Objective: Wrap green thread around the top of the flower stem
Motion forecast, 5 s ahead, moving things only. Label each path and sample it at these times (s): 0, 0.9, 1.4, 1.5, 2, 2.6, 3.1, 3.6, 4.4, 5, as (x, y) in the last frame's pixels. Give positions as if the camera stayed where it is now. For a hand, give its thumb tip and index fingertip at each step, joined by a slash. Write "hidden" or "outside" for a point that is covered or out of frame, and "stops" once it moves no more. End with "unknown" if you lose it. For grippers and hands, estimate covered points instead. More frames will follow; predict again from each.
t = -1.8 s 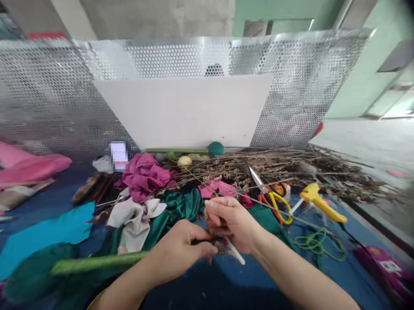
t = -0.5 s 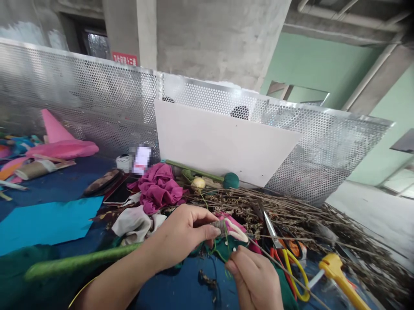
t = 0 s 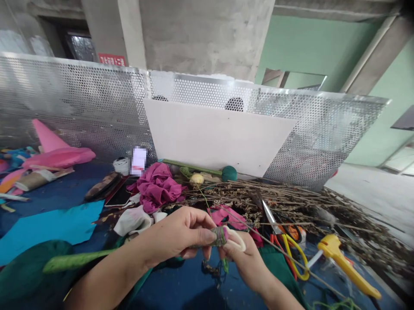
green flower stem with bud and white loop: (110, 254) (194, 239) (137, 261) (139, 260) (139, 253) (146, 239) (136, 253) (135, 251) (138, 243) (146, 238)
green thread: (223, 258) (219, 221) (223, 227) (223, 229) (220, 232) (220, 235) (228, 240) (227, 239) (225, 238) (224, 240)
left hand: (225, 234)/(218, 242) (221, 228)/(215, 242) (222, 263)/(212, 289) (220, 267)/(208, 296) (217, 272)/(223, 286) (225, 261)/(232, 275) (218, 234)/(228, 225) (214, 229)/(218, 229) (211, 232)/(219, 221) (212, 232)/(218, 216)
right hand: (220, 239)/(225, 261) (220, 235)/(226, 253) (218, 239)/(226, 254) (214, 241)/(227, 259) (218, 242)/(233, 262) (230, 234)/(246, 258) (230, 251)/(238, 267) unknown

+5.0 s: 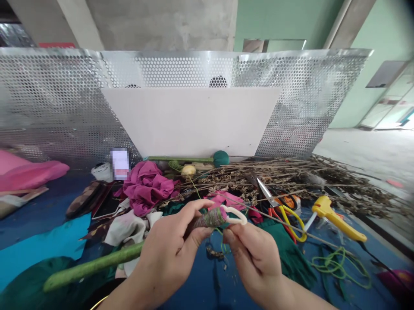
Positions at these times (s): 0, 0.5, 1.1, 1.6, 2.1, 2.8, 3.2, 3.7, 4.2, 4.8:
green flower stem with bud and white loop: (129, 252) (126, 251) (131, 248) (128, 252) (136, 243) (134, 259) (126, 263) (121, 267) (119, 270) (122, 268)
green thread: (220, 231) (214, 237) (215, 235) (209, 210) (219, 216) (218, 204) (211, 204) (223, 220) (219, 224) (220, 233)
left hand: (206, 225)/(212, 206) (207, 222)/(210, 216) (205, 223)/(212, 218) (207, 234)/(217, 227) (218, 246)/(227, 242) (216, 232)/(219, 216) (213, 229)/(217, 213) (208, 221)/(208, 202) (206, 221)/(210, 204) (209, 226)/(214, 214)
right hand: (229, 235)/(227, 251) (225, 226)/(220, 244) (223, 224)/(222, 246) (223, 228)/(229, 242) (225, 215)/(238, 230) (232, 213)/(243, 232) (229, 223)/(238, 240) (227, 228)/(232, 242) (227, 226)/(227, 244) (223, 223)/(224, 244)

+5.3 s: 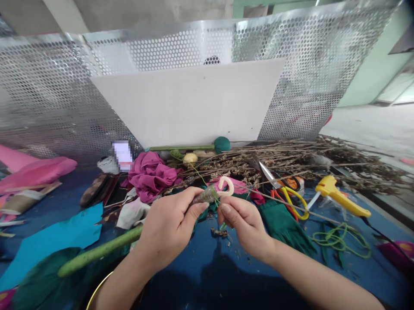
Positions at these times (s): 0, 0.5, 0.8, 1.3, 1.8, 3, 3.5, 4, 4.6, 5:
green flower stem with bud and white loop: (129, 236) (131, 237) (125, 245) (140, 229) (141, 236) (136, 237) (133, 238) (133, 238) (128, 235) (132, 228)
green thread: (217, 205) (217, 206) (211, 193) (219, 199) (213, 191) (223, 207) (224, 207) (220, 209) (217, 207) (217, 205)
left hand: (204, 201)/(207, 200) (206, 206)/(210, 205) (208, 214)/(216, 214) (218, 221)/(222, 213) (216, 216)/(218, 202) (209, 207)/(213, 190) (207, 207)/(210, 189) (207, 206)/(213, 196) (204, 207)/(205, 203) (203, 202)/(206, 197)
right hand: (223, 205)/(222, 226) (220, 203)/(222, 221) (221, 203)/(226, 217) (225, 195)/(233, 206) (230, 194)/(237, 208) (226, 213)/(230, 228) (227, 213)/(231, 230) (225, 210)/(225, 222) (223, 213)/(219, 222) (224, 214)/(221, 227)

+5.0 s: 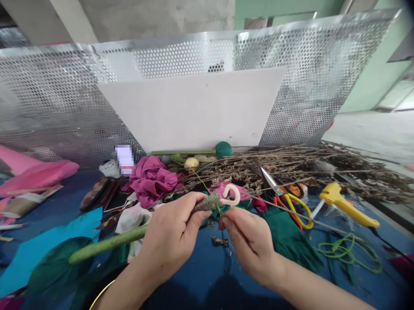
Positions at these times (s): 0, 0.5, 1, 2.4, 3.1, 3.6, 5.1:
green flower stem with bud and white loop: (133, 235) (135, 236) (138, 238) (124, 235) (136, 236) (136, 229) (129, 238)
green thread: (219, 212) (217, 212) (214, 198) (215, 218) (216, 206) (220, 207) (223, 210)
left hand: (205, 208)/(208, 203) (209, 213)/(212, 211) (212, 214)/(214, 217) (202, 207)/(206, 215) (212, 222)/(216, 228) (220, 230)/(223, 226) (208, 212)/(211, 201)
right hand: (226, 222)/(223, 236) (221, 212)/(221, 231) (224, 208)/(233, 223) (222, 223)/(223, 241) (220, 221)/(223, 236) (230, 217)/(231, 225) (230, 221)/(235, 238)

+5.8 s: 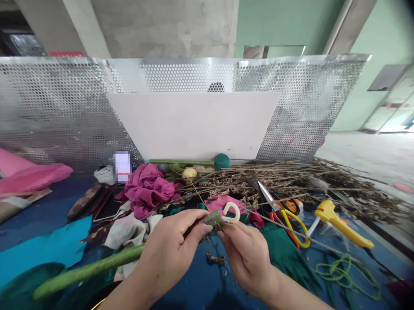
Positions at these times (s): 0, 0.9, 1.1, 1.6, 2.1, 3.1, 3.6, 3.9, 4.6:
green flower stem with bud and white loop: (128, 255) (133, 248) (134, 247) (133, 247) (132, 253) (135, 251) (126, 257) (123, 258) (124, 260)
green thread: (217, 227) (217, 229) (217, 226) (217, 224) (211, 212) (215, 213) (223, 223) (224, 225) (220, 227)
left hand: (204, 223)/(211, 219) (206, 223)/(209, 221) (205, 221)/(207, 216) (204, 222)/(206, 217) (209, 229)/(213, 236) (217, 233)/(215, 229) (212, 229)/(214, 217) (211, 228)/(213, 215) (207, 223)/(209, 217)
right hand: (224, 237)/(217, 246) (222, 241)/(217, 258) (220, 235)/(217, 255) (219, 233)/(217, 253) (220, 233)/(217, 250) (232, 215)/(237, 228) (231, 230)/(238, 252) (232, 233)/(241, 261) (226, 234)/(225, 251)

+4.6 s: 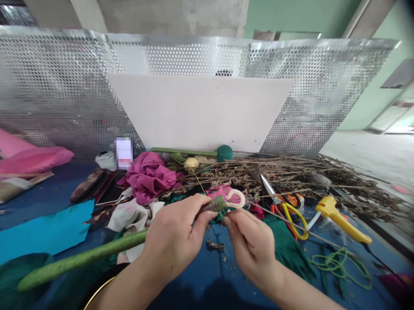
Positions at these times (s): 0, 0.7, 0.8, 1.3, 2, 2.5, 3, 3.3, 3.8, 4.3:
green flower stem with bud and white loop: (126, 242) (130, 237) (132, 234) (132, 234) (135, 236) (144, 236) (142, 249) (134, 248) (131, 245) (129, 244)
green thread: (223, 215) (219, 217) (222, 215) (219, 219) (215, 208) (221, 211) (219, 203) (224, 211) (222, 216) (222, 214)
left hand: (210, 210)/(211, 205) (209, 213)/(211, 211) (209, 212)/(212, 210) (209, 213)/(213, 210) (217, 223)/(215, 233) (223, 234)/(222, 240) (214, 227)/(218, 221) (213, 218)/(216, 208) (211, 216)/(215, 205) (210, 212)/(215, 208)
right hand: (228, 222)/(227, 238) (222, 221)/(219, 240) (222, 223)/(220, 243) (219, 229)/(217, 246) (221, 217)/(227, 225) (224, 208)/(234, 219) (234, 212)/(238, 226) (229, 217)/(234, 232) (228, 222)/(227, 231) (227, 223)/(222, 232)

